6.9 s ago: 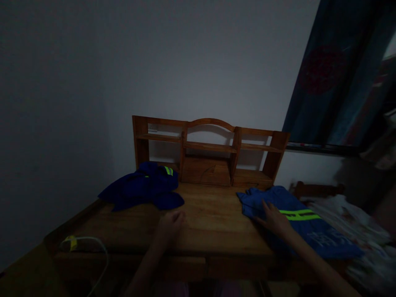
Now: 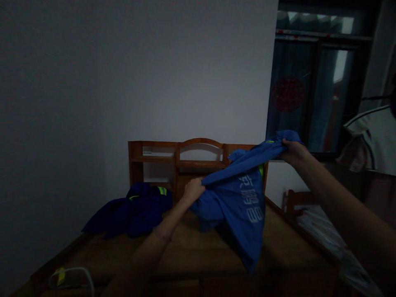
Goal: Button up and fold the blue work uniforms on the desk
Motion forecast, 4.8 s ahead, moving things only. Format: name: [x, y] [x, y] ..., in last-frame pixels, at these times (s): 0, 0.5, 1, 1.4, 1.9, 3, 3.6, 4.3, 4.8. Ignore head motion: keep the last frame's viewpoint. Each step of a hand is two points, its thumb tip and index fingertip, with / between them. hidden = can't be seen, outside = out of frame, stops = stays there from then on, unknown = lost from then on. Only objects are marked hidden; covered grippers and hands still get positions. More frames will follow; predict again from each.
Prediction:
lighter blue work shirt with lettering: [240, 191] [226, 187] [192, 241] [188, 244] [184, 230] [185, 234] stops
left hand: [203, 185]/[205, 184] [166, 193]/[174, 175] [145, 271]/[154, 241] [214, 215]/[212, 211] [211, 210]/[211, 211] stops

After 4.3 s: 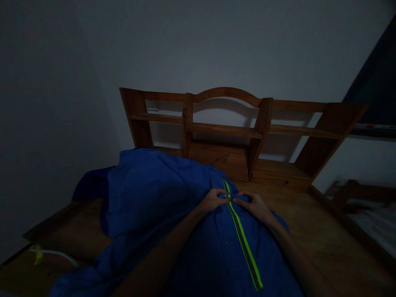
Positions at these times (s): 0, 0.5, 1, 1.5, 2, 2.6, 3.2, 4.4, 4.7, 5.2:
lighter blue work shirt with lettering: [191, 223] [191, 223] [191, 223] [205, 224] [205, 228] [206, 229] [207, 230] [217, 225] [216, 222] [212, 228]
left hand: [231, 200]/[232, 196] [232, 199]/[233, 196] [224, 199]/[223, 193] [224, 198]/[223, 194] [230, 202]/[228, 200] [232, 203]/[230, 202] [230, 201]/[230, 198] [226, 200]/[223, 195] [224, 200]/[224, 199] [224, 205]/[225, 200]
right hand: [236, 200]/[235, 198] [236, 197]/[237, 197] [246, 191]/[247, 191] [242, 195]/[242, 183] [234, 200]/[233, 196] [235, 200]/[233, 199] [236, 202]/[235, 200] [252, 193]/[254, 191] [241, 196]/[236, 187] [229, 204]/[229, 198]

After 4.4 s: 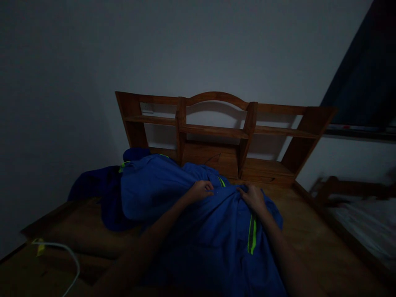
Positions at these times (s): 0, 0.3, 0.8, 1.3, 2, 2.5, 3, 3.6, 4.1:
left hand: [214, 195]/[213, 191] [213, 195]/[213, 194] [212, 199]/[214, 196] [214, 201]/[215, 196] [212, 197]/[214, 195] [213, 192]/[215, 194] [207, 183]/[208, 190] [209, 192]/[209, 191] [215, 199]/[214, 197]
right hand: [239, 188]/[241, 187] [227, 191]/[224, 183] [216, 198]/[217, 193] [217, 198]/[217, 197] [218, 198]/[219, 198] [218, 197]/[220, 193] [220, 194]/[222, 194] [240, 185]/[243, 185] [219, 195]/[217, 183]

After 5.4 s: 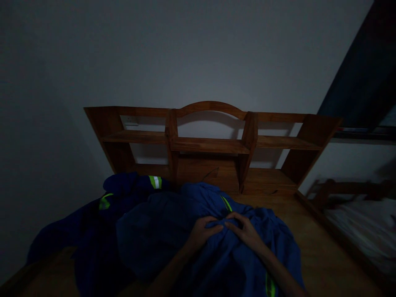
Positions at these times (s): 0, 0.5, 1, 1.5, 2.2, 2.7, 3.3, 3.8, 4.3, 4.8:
left hand: [222, 227]/[223, 225] [220, 224]/[220, 222] [219, 224]/[221, 221] [220, 221]/[223, 221] [219, 220]/[222, 222] [219, 224]/[222, 213] [220, 225]/[225, 225] [219, 222]/[217, 216] [222, 225]/[221, 225] [220, 224]/[220, 229]
right hand: [227, 224]/[226, 222] [225, 224]/[225, 219] [225, 225]/[226, 220] [226, 223]/[223, 217] [226, 223]/[221, 216] [248, 208]/[246, 209] [226, 227]/[226, 220] [230, 220]/[229, 219] [229, 221]/[227, 220] [227, 222]/[225, 220]

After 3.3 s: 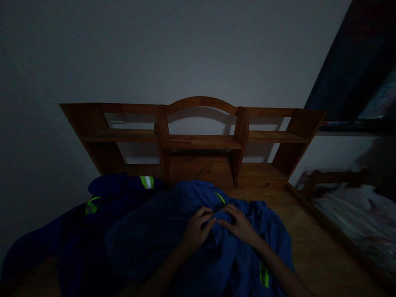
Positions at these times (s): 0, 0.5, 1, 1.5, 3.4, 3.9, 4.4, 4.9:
lighter blue work shirt with lettering: [206, 239] [206, 238] [207, 239] [208, 238] [214, 250] stops
left hand: [215, 220]/[219, 219] [214, 217]/[212, 211] [216, 220]/[215, 220] [215, 218]/[214, 224] [214, 223]/[215, 224] [216, 225]/[214, 226] [214, 222]/[213, 222] [211, 220]/[212, 216]

